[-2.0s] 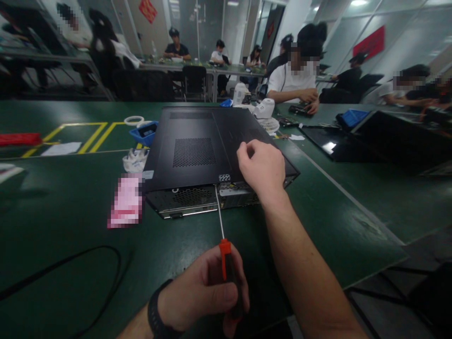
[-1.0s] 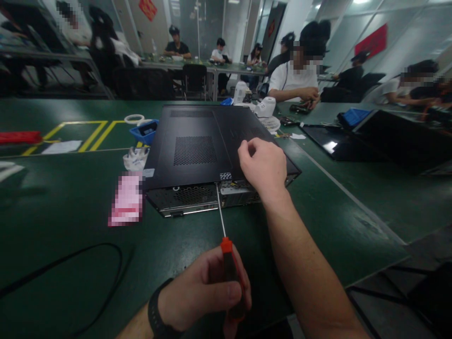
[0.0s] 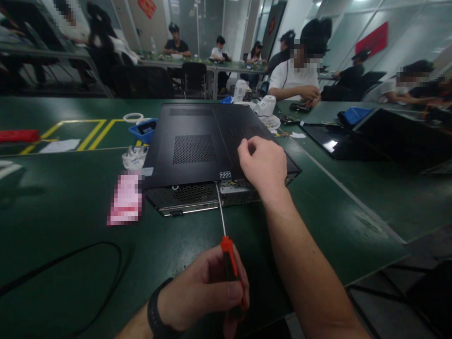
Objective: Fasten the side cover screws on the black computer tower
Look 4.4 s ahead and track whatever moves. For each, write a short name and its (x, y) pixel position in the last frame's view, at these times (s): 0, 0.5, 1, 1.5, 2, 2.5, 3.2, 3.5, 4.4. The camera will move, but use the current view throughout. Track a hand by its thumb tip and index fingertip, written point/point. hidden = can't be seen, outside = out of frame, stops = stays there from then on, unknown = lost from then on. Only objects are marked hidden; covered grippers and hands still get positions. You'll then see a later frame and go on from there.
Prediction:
left hand: (237, 293)/(242, 283) (236, 299)/(248, 283) (233, 292)/(246, 278) (233, 288)/(243, 275) (236, 296)/(242, 279) (233, 301)/(239, 282) (240, 289)/(248, 276) (238, 307)/(251, 280) (224, 311)/(246, 284)

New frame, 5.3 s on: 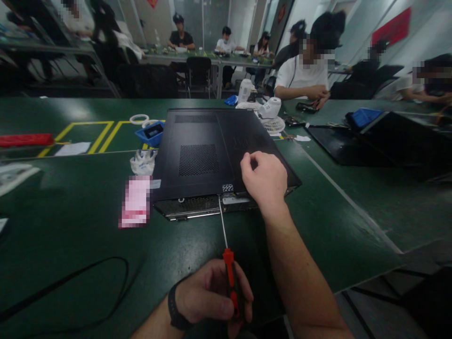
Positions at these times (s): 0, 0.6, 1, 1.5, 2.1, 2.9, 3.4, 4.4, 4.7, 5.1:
left hand: (229, 314)/(245, 295) (228, 313)/(246, 292) (224, 315)/(238, 293) (223, 317)/(236, 293) (221, 313)/(236, 298) (229, 303)/(240, 290) (229, 299)/(241, 289) (232, 299)/(245, 291) (231, 302)/(240, 292) (232, 297)/(239, 283)

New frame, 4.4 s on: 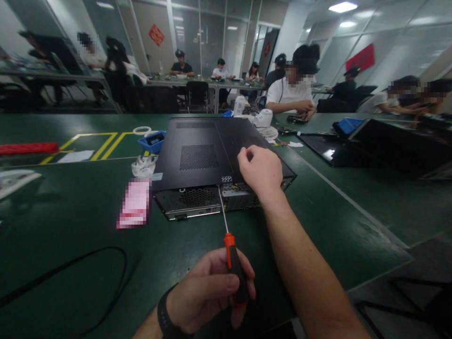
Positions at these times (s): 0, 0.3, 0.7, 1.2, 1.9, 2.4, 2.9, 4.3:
orange and black screwdriver: (230, 241) (227, 241) (229, 241) (231, 240) (237, 246) (330, 182) (303, 177) (347, 225)
black computer tower: (219, 164) (219, 164) (219, 164) (219, 164) (219, 164) (219, 164) (221, 162) (233, 192)
left hand: (236, 281)/(249, 276) (235, 282)/(243, 277) (236, 277)/(243, 269) (240, 265)/(246, 266) (229, 239)/(240, 266) (169, 196)/(144, 183) unknown
right hand: (244, 149)/(244, 159) (244, 149)/(244, 158) (246, 149)/(246, 156) (266, 214)/(251, 203) (238, 277)/(230, 255) (314, 188)/(314, 179) (299, 174)/(293, 172) (345, 219)/(332, 209)

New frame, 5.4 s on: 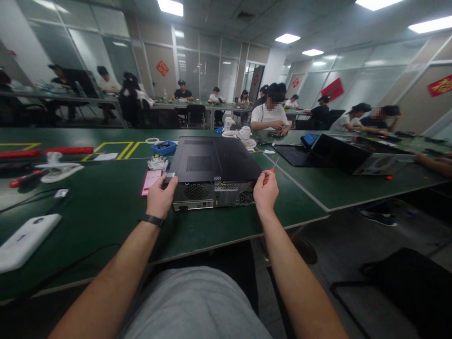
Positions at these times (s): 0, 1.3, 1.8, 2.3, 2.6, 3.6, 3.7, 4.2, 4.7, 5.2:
orange and black screwdriver: (268, 173) (271, 188) (228, 213) (225, 213) (225, 213) (220, 210) (221, 209) (221, 207) (220, 203) (220, 209)
left hand: (177, 178)/(172, 175) (178, 179)/(182, 173) (179, 180)/(182, 176) stops
right hand: (264, 175)/(262, 174) (264, 200)/(274, 191) (232, 228)/(232, 216) (229, 226)/(228, 217) (229, 226)/(229, 217) (224, 222)/(221, 215) (224, 222)/(223, 216) (224, 219)/(224, 211) (224, 214)/(222, 207) (225, 221)/(225, 214)

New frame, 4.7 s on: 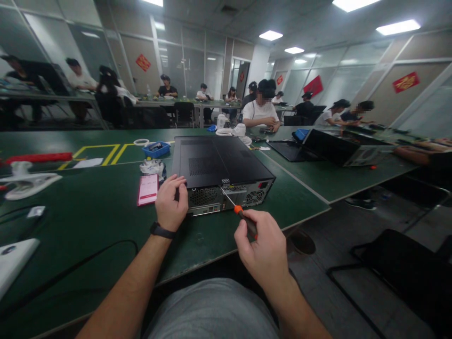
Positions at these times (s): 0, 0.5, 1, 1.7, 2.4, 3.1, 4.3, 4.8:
right hand: (245, 221)/(242, 214) (244, 229)/(244, 221) stops

